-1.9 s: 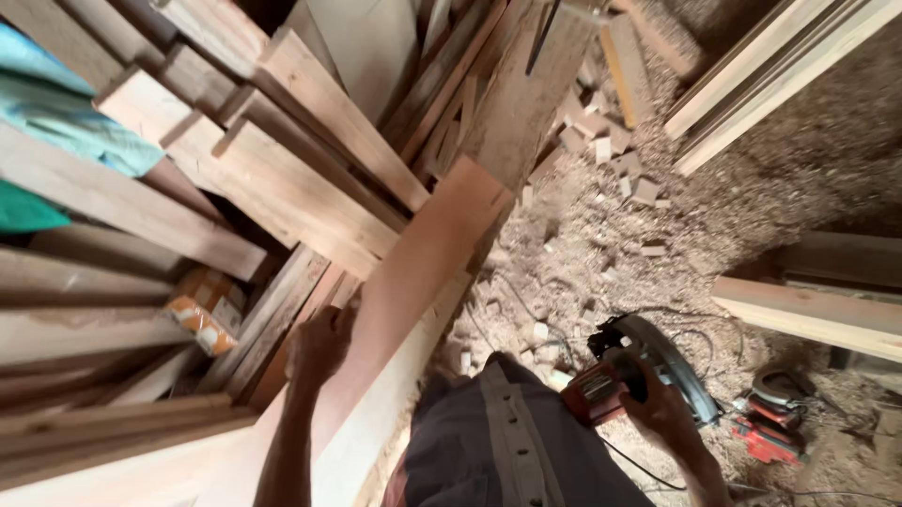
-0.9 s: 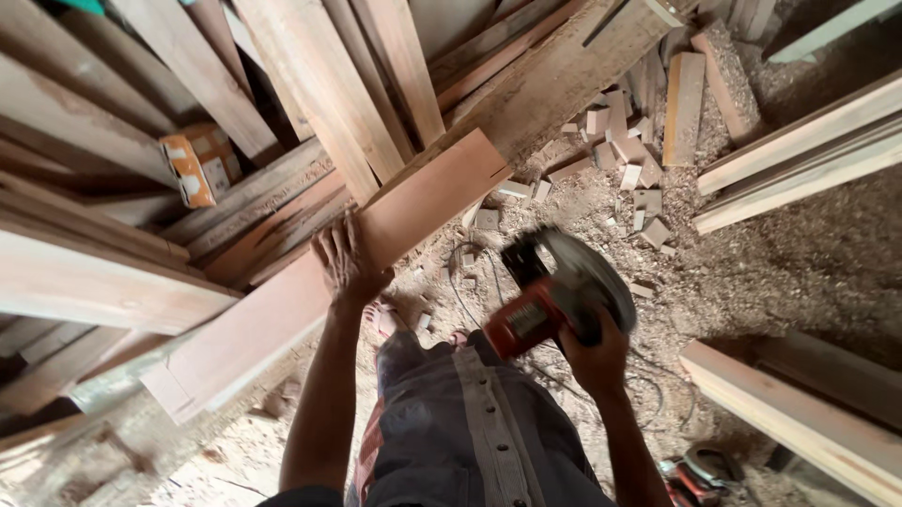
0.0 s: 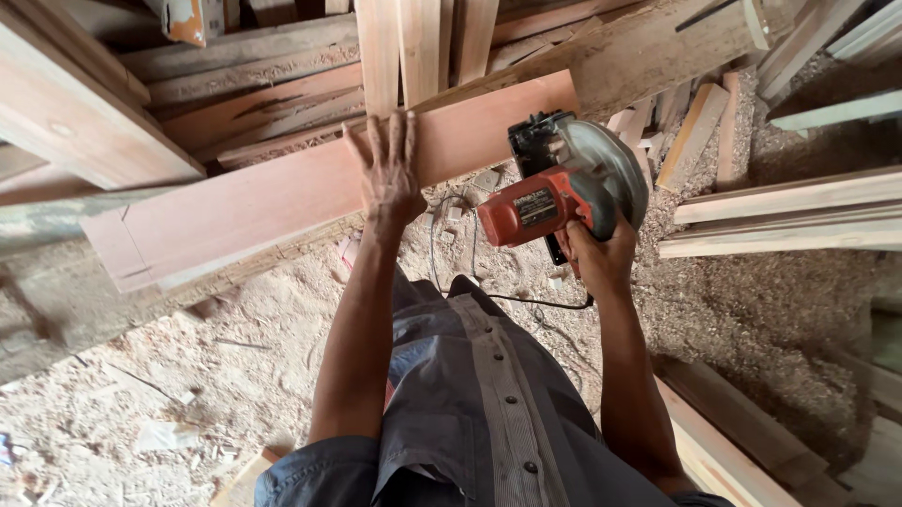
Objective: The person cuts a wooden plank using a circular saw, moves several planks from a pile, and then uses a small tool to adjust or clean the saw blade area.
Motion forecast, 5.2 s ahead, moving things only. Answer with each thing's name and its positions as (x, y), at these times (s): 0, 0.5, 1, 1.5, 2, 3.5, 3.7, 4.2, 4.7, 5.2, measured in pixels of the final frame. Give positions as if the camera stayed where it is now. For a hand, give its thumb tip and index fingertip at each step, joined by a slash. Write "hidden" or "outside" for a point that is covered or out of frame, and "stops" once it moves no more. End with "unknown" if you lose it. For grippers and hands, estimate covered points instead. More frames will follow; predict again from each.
red circular saw: (567, 190) (563, 191) (561, 188) (558, 180) (563, 201) (616, 315) (606, 307) (616, 328) (620, 333) (613, 310)
pinkish wooden plank: (335, 177) (332, 180) (332, 179) (331, 177) (336, 187) (345, 202) (338, 293) outside (238, 188) (306, 177)
left hand: (398, 177)/(409, 112) (407, 169)/(415, 111) (413, 173)/(419, 115) (420, 188)/(417, 119) (397, 190)/(400, 125) (348, 249)/(354, 175) (335, 341)/(338, 264) (108, 267)/(35, 169) (227, 226)/(230, 205) (361, 209)/(337, 131)
right hand: (571, 221)/(576, 207) (571, 223)/(574, 206) (569, 222)/(573, 212) (565, 218)/(566, 206) (567, 249)/(576, 229) (573, 352)/(591, 319) (568, 345)/(580, 312) (580, 362)/(589, 329) (585, 361)/(596, 332) (584, 341)/(597, 317)

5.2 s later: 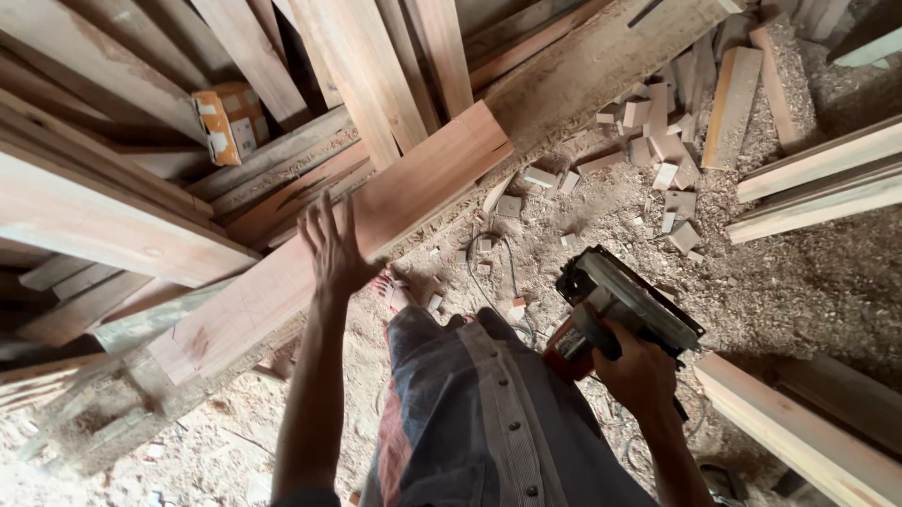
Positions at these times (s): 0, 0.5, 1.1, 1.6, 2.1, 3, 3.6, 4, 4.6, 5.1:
red circular saw: (620, 313) (559, 239) (532, 194) (528, 193) (530, 190) (531, 194) (617, 304) (646, 347) (624, 353) (594, 311)
pinkish wooden plank: (333, 242) (341, 234) (330, 226) (325, 228) (327, 228) (327, 223) (354, 210) (400, 197) (392, 215) (314, 261)
left hand: (381, 259)/(350, 202) (415, 237)/(401, 173) (414, 208)/(414, 160) (419, 207)/(416, 160) (426, 205)/(420, 159) (428, 218)/(421, 160) (468, 198)/(458, 134) (537, 160)/(523, 98) (422, 267)/(409, 192) (351, 302)/(319, 229)
right hand: (597, 347)/(607, 322) (565, 273)/(575, 250) (541, 227)/(540, 209) (543, 223)/(542, 208) (545, 222)/(543, 211) (540, 241)/(540, 238) (595, 337)/(608, 311) (592, 381)/(613, 345) (585, 373)/(605, 350) (555, 357)/(568, 324)

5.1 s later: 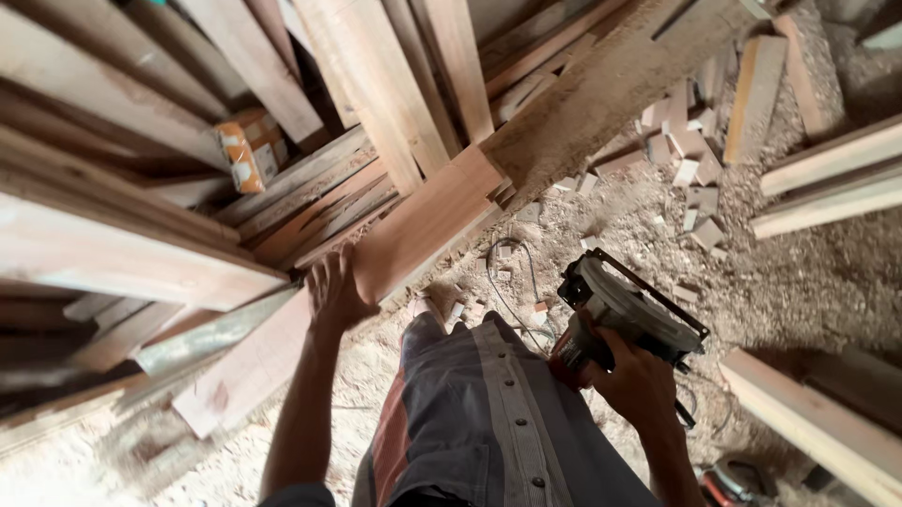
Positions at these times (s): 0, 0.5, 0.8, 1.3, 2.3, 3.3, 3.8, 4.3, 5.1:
red circular saw: (627, 315) (618, 319) (613, 317) (616, 320) (575, 324) hidden hidden hidden (601, 283)
pinkish wooden plank: (345, 284) (331, 281) (334, 284) (357, 279) (346, 297) (166, 375) stops
pale grey-white wooden plank: (247, 59) (247, 59) (247, 59) (247, 59) (247, 59) outside (81, 51) outside (372, 172)
left hand: (379, 312)/(344, 242) (370, 304)/(341, 237) (376, 301)/(345, 234) (388, 312)/(354, 237) (377, 296)/(345, 245) outside (199, 140)/(158, 98) (164, 117)/(107, 98) (383, 145)/(343, 110)
right hand: (588, 363)/(600, 329) (596, 351)/(602, 319) (599, 351)/(604, 318) (610, 346)/(620, 313) (557, 330)/(577, 306) unknown

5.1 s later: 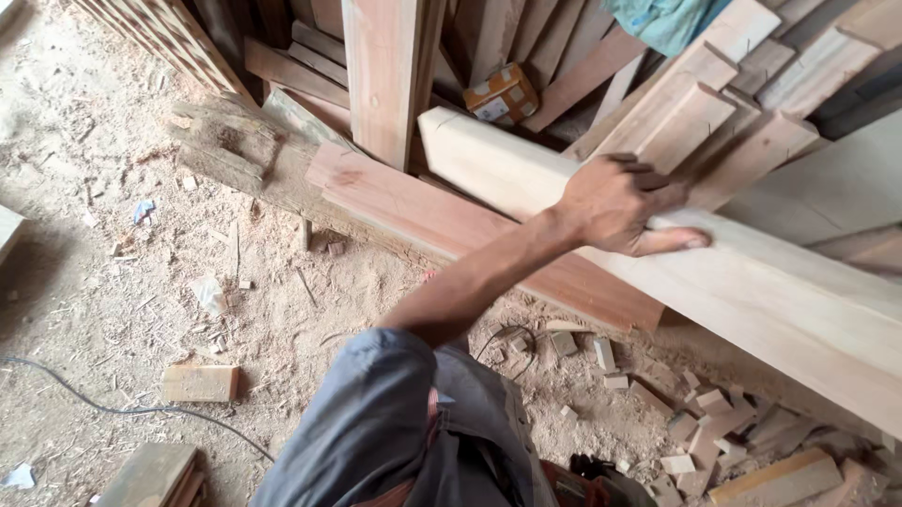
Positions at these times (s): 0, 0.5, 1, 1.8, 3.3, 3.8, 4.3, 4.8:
red circular saw: (592, 486) outside outside (610, 366) (605, 346) (602, 352) (584, 430) outside
pale grey-white wooden plank: (662, 251) (532, 247) (480, 228) (483, 222) (470, 215) (469, 216) (489, 202) (487, 213)
left hand: (695, 249)/(679, 196) (601, 252)/(577, 245) (465, 275)/(508, 206) (509, 280)/(540, 215) (507, 250)/(549, 221) (501, 253)/(544, 211) (511, 262)/(543, 199) (627, 310)/(639, 288)
right hand: (591, 449)/(607, 443) (584, 489)/(601, 486) outside (593, 389)/(616, 378) (593, 376)/(604, 370) (562, 391)/(563, 384) (557, 445)/(585, 445) (481, 491)/(525, 476)

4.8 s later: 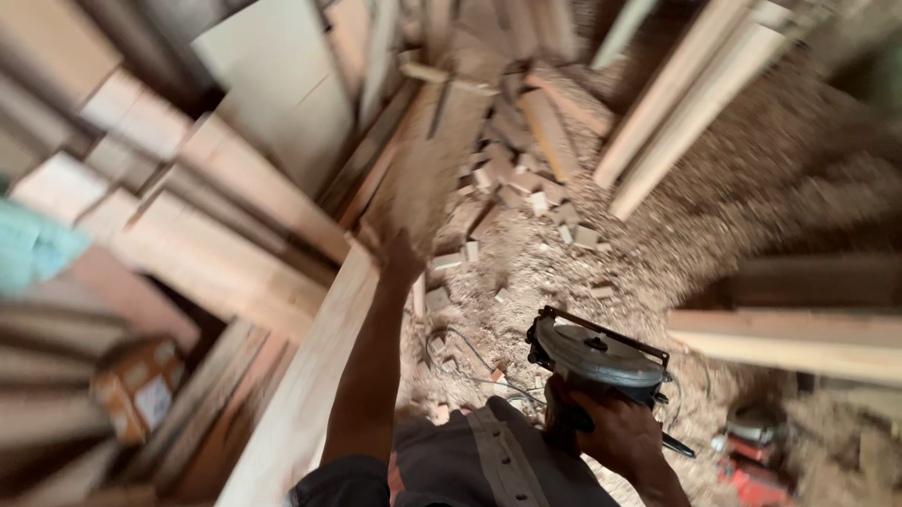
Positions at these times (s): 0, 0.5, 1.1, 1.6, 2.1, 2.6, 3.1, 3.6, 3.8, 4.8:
red circular saw: (596, 369) (602, 388) (561, 359) (558, 360) (565, 361) (518, 353) (444, 313) (433, 303) (431, 302) (426, 298)
pale grey-white wooden plank: (303, 401) (331, 394) (300, 406) (140, 496) (257, 479) (266, 459) (247, 467) (213, 497) stops
left hand: (427, 241)/(407, 225) (342, 326)/(290, 304) (291, 492)/(267, 447) outside (313, 448)/(347, 438) (328, 405)/(277, 355) (336, 375)/(302, 330) (342, 369)/(301, 328) (340, 373)/(302, 328) (331, 354)/(315, 317)
right hand: (580, 435)/(568, 387) (583, 440)/(576, 403) (555, 421)/(541, 388) (549, 408)/(540, 379) (555, 409)/(549, 379) (535, 379)/(539, 350) (465, 339)/(460, 323) (458, 326)/(451, 312) stops

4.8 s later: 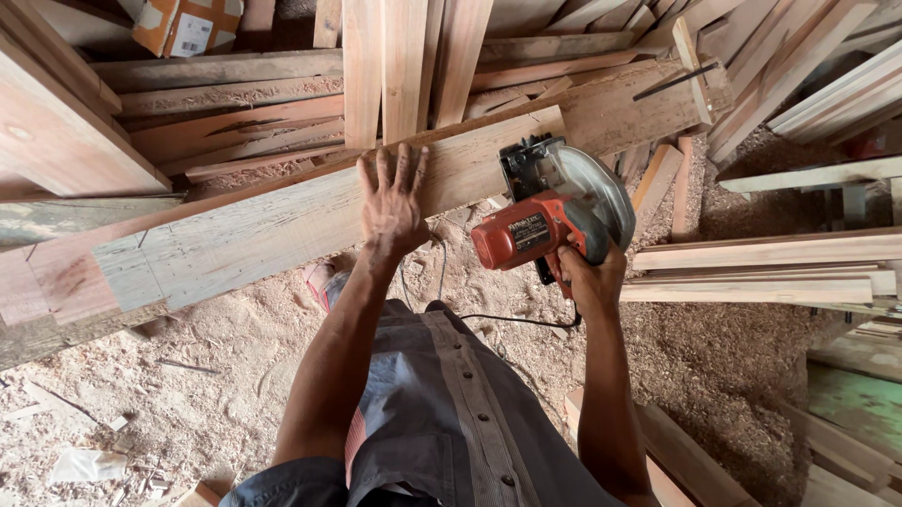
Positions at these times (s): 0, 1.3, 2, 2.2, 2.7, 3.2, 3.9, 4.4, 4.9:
red circular saw: (557, 208) (572, 322) (600, 404) (602, 375) (551, 347) (560, 348) (558, 384) (559, 349) (567, 313)
pale grey-white wooden plank: (338, 208) (458, 179) (429, 250) (429, 250) (429, 250) (429, 250) (429, 250) (364, 228) (316, 227)
left hand: (405, 191)/(424, 147) (488, 182)/(501, 135) (505, 172)/(499, 118) (561, 325)/(608, 285) (537, 409)/(592, 360) (531, 359)/(553, 313) (398, 277)/(406, 258) (394, 254)/(375, 172) (352, 270)/(330, 183)
right hand: (562, 249)/(568, 239) (543, 356)/(548, 334) (558, 426)/(569, 392) (555, 407)/(563, 360) (508, 431)/(498, 404) (523, 381)/(524, 332) (530, 383)/(541, 360) (524, 350)/(539, 327) (537, 309)/(550, 283)

